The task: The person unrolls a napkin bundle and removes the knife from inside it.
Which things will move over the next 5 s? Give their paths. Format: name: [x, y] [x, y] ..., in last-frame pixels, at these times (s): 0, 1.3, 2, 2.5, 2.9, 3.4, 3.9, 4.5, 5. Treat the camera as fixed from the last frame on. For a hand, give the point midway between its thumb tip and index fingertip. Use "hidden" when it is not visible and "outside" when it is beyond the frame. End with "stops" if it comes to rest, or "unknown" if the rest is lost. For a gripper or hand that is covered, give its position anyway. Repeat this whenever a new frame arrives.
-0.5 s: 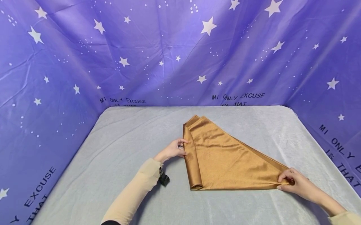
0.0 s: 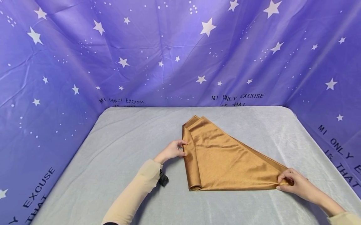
left hand: [189, 150] [200, 152] [200, 155] [198, 156] [196, 157] [193, 155] [187, 154] [179, 154] [176, 155]

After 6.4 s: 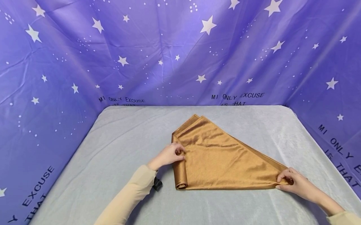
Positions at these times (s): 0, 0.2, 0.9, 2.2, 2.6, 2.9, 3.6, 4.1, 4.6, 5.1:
green-handled knife: hidden hidden hidden hidden [174, 149] [167, 150] stops
left hand: [187, 155] [188, 156] [187, 157] [181, 156] [176, 155] [169, 155] [165, 156] [166, 154] [171, 158] [173, 162]

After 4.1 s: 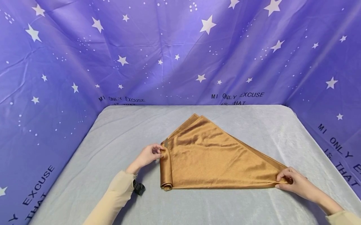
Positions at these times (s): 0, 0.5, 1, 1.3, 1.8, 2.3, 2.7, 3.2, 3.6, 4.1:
green-handled knife: [165, 151] [166, 151] [166, 152] [166, 151] [165, 152] [165, 152] [163, 152] [159, 153] [154, 155] [154, 157]
left hand: [166, 154] [171, 158] [173, 162] [174, 163] [171, 163] [171, 163] [168, 163] [162, 162] [157, 162] [155, 163]

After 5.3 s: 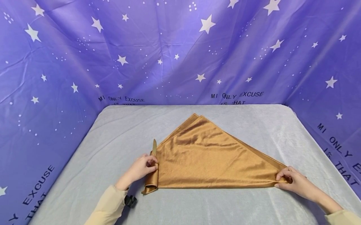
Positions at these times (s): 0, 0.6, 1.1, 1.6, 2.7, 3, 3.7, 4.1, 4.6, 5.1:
green-handled knife: [154, 157] [154, 157] [154, 158] [153, 159] [143, 161] stops
left hand: [160, 167] [160, 171] [159, 171] [155, 170] [144, 169] [144, 169] [147, 174] [147, 177] [146, 176] [142, 175]

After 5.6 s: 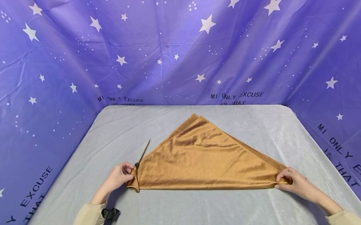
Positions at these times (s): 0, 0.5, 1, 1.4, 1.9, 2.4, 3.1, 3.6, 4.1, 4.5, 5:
left hand: [135, 174] [130, 175] [130, 174] [137, 180] [137, 184] [128, 180] [115, 179] [114, 181] [112, 182] [108, 175] [117, 170]

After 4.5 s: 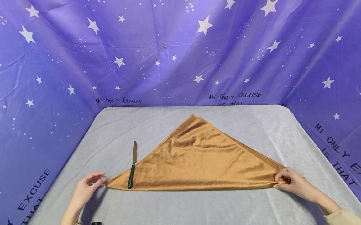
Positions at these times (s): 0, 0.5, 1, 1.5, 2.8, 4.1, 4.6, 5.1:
green-handled knife: [133, 165] [133, 165] [133, 165] [133, 165] [132, 165] [141, 135] [145, 133] [145, 134]
left hand: [106, 177] [116, 171] [128, 169] [133, 172] [134, 172] [143, 141] [146, 138] [146, 138]

